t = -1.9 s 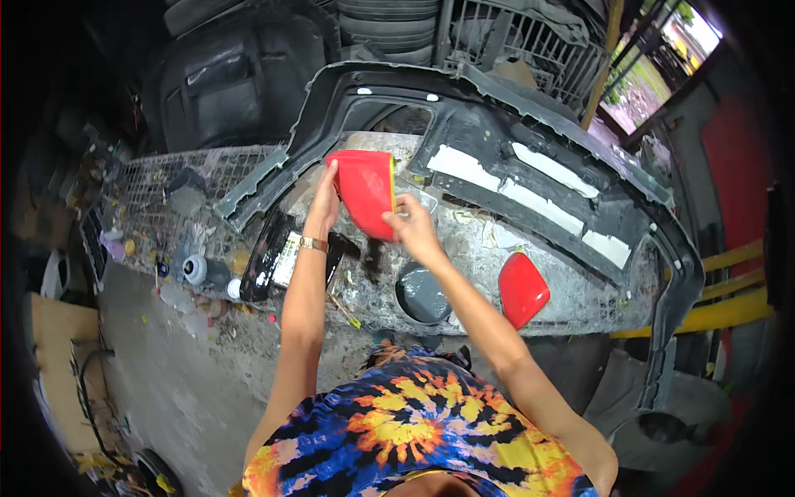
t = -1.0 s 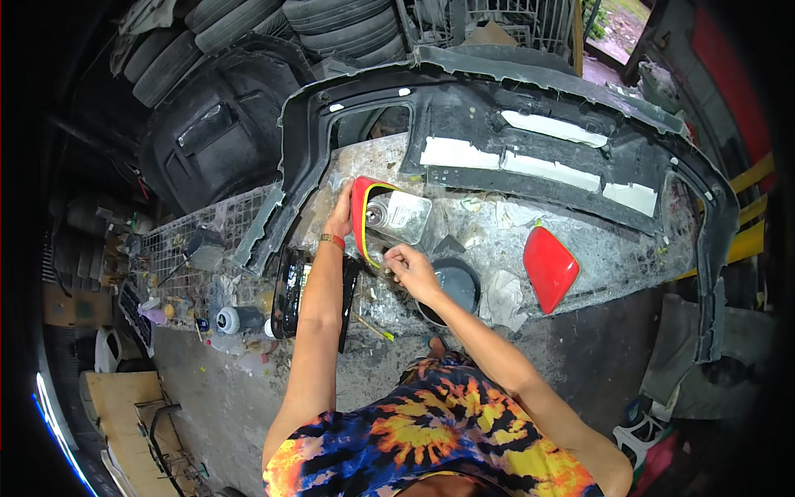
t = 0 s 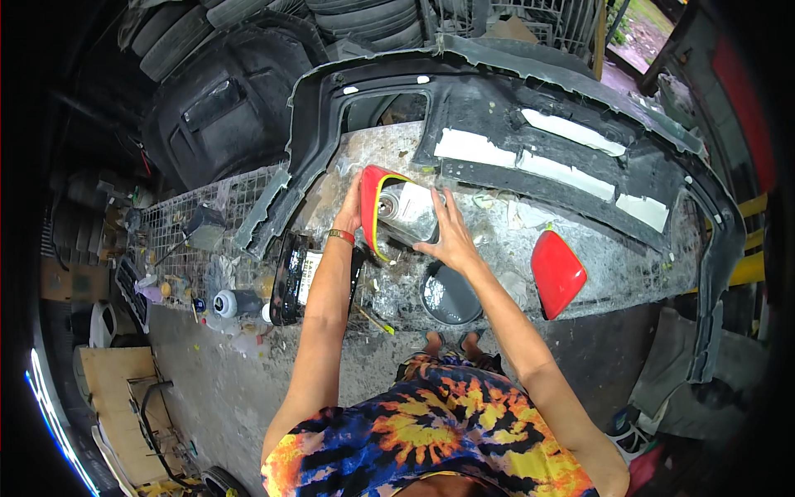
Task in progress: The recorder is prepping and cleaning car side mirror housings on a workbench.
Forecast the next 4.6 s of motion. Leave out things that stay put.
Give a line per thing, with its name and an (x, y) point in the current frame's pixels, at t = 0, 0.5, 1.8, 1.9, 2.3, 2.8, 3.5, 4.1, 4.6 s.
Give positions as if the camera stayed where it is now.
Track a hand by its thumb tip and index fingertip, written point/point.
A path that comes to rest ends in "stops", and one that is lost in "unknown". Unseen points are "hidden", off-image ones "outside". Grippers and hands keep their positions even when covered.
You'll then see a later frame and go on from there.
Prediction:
red side mirror housing: (374, 209) (386, 203) (408, 195) (407, 194) (400, 188) (397, 194) (403, 204) (410, 236) (366, 292)
left hand: (360, 168)/(384, 175) (341, 173)/(355, 168) (407, 238)/(396, 216) (409, 234)/(398, 216) (389, 225)/(385, 209) (376, 233)/(381, 216) (363, 194)/(368, 191) (405, 253)/(407, 226) (350, 304)/(331, 283)
right hand: (418, 248)/(437, 189) (411, 227)/(430, 194) (441, 160)/(433, 134) (436, 157)/(427, 133) (419, 154)/(409, 133) (415, 160)/(410, 143) (445, 204)/(443, 190) (453, 243)/(441, 228) (449, 272)/(448, 239)

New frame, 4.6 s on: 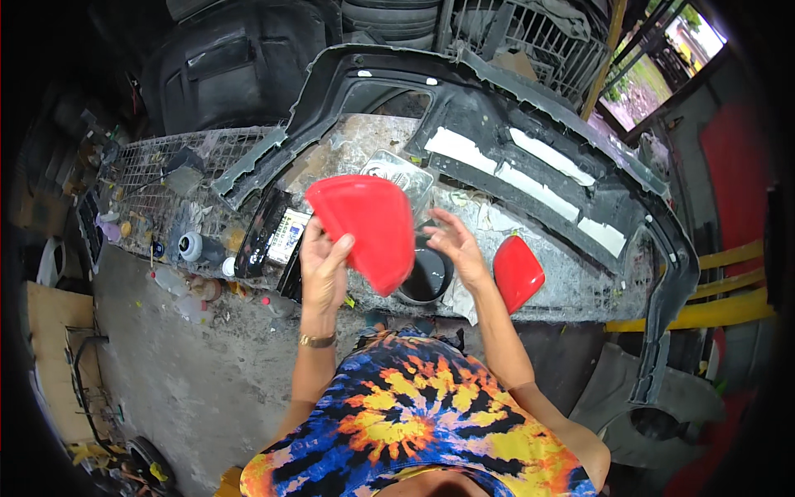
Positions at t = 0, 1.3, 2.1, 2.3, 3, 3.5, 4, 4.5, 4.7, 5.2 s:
red side mirror housing: (368, 229) (313, 306) (401, 276) (413, 270) (428, 274) (418, 265) (400, 276) (388, 280) (396, 276) (399, 270)
left hand: (351, 236)/(335, 216) (264, 332)/(249, 294) (370, 284)/(362, 255) (386, 287)/(376, 264) (391, 305)/(400, 295) (384, 305)/(397, 305) (357, 311)/(375, 316) (351, 317)/(369, 318) (357, 310)/(375, 313) (347, 295)/(364, 303)
right hand: (435, 238)/(436, 211) (428, 296)/(433, 303) (433, 304)/(439, 281) (449, 293)/(454, 274) (468, 261)/(463, 251) (437, 235)/(428, 229) (413, 243)/(404, 235) (395, 250)/(385, 243) (403, 244)/(393, 238) (407, 241)/(402, 239)

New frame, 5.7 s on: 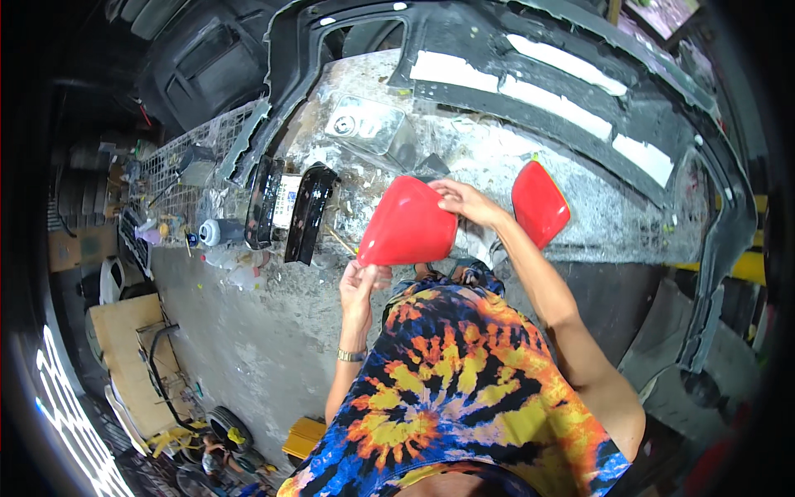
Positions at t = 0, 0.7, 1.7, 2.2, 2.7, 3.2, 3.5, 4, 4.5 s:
red side mirror housing: (409, 225) (382, 233) (403, 200) (399, 196) (396, 182) (394, 180) (392, 186) (367, 177) (367, 177)
left hand: (372, 265)/(373, 263) (345, 264)/(335, 244) (390, 174)/(390, 156) (394, 190)/(374, 160) (411, 201)/(394, 160) (398, 175)/(394, 139) (396, 174)/(397, 138) (360, 173)/(356, 152) (336, 282)/(332, 287)
right hand: (439, 204)/(430, 187) (436, 242)/(437, 221) (433, 238)/(434, 223) (435, 239)/(437, 223) (436, 234)/(438, 220) (430, 232)/(438, 221) (431, 234)/(439, 223) (445, 254)/(448, 246) (466, 287)/(468, 280)

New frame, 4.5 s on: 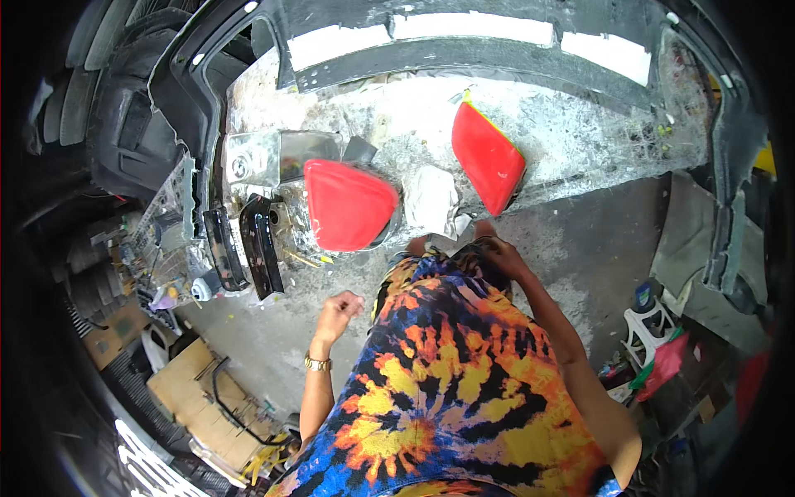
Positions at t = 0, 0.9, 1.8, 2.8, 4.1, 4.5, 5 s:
red side mirror housing: (487, 158) (487, 158) (487, 158) (487, 158) (453, 130) (419, 186) (285, 379)
left hand: (358, 299)/(356, 304) (391, 306)/(390, 304) (389, 307)/(390, 306) (368, 315)/(371, 317) (383, 307)/(387, 307) (408, 325)/(415, 326) (302, 381)/(288, 377)
right hand: (486, 253)/(486, 243) (530, 268)/(527, 266) (531, 245)/(527, 244) (480, 236)/(485, 241) (464, 110)/(464, 103) (455, 163)/(450, 149) (297, 368)/(294, 359)

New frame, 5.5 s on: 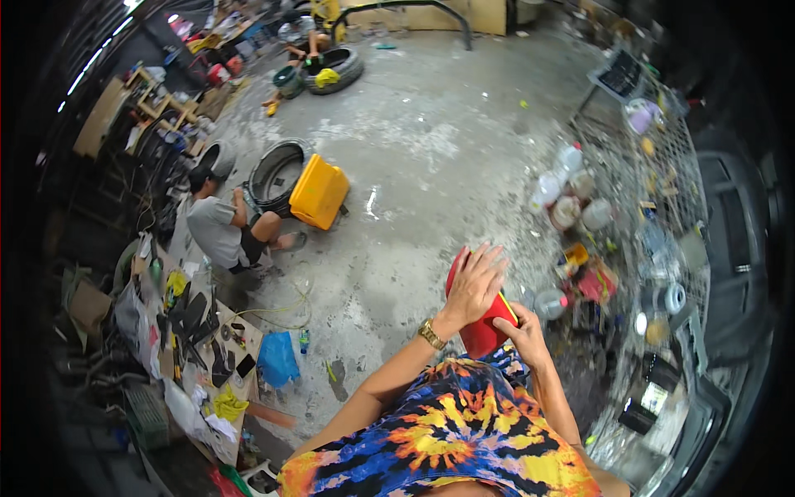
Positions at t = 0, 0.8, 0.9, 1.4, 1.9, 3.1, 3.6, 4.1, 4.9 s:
red side mirror housing: (482, 317) (499, 93) (495, 72) (518, 70) (509, 55) (469, 224) (435, 204) (436, 205) (379, 261)
gray paint-stained plastic tub: hidden hidden hidden hidden hidden (698, 171) (687, 183) (691, 166) (738, 190)
left hand: (499, 280)/(506, 259) (483, 88)/(479, 75) (463, 66)/(461, 64) (502, 57)/(507, 63) (492, 37)/(502, 42) (687, 160)/(679, 159) (678, 175)/(672, 170) (674, 160)/(673, 159) (722, 157)/(722, 167)
right hand: (496, 321)/(495, 311) (518, 91)/(515, 92) (513, 80)/(511, 81) (535, 81)/(533, 80) (519, 69)/(518, 68) (438, 232)/(442, 238) (406, 204)/(406, 211) (406, 202)/(405, 209) (366, 254)/(366, 256)

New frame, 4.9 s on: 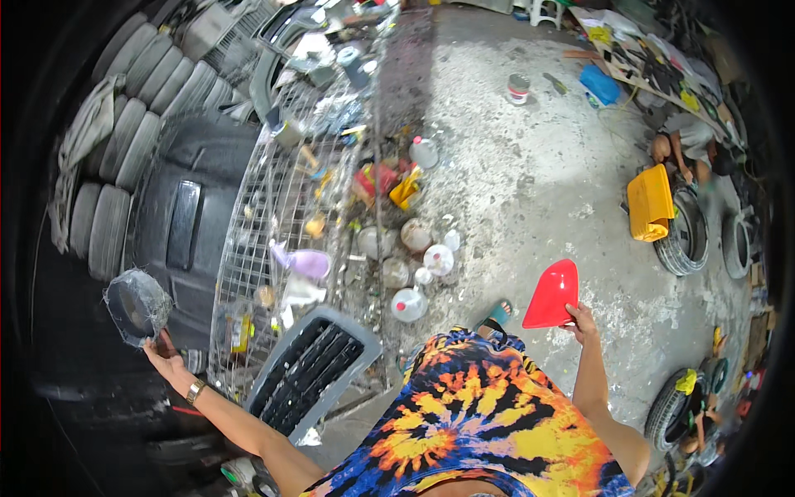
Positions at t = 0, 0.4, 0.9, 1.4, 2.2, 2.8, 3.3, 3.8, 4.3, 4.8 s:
red side mirror housing: (553, 297) (587, 285) (597, 242) (573, 144) outside outside outside outside outside outside
gray paint-stained plastic tub: (137, 307) (296, 153) (446, 65) (457, 22) outside outside outside stops
left hand: (146, 339)/(150, 333) (289, 191)/(292, 193) (436, 90)/(432, 93) (450, 42)/(445, 48) outside outside outside outside outside outside
right hand: (567, 304)/(567, 302) (594, 292)/(595, 293) (597, 251)/(599, 256) (575, 155)/(578, 158) outside outside outside outside outside outside

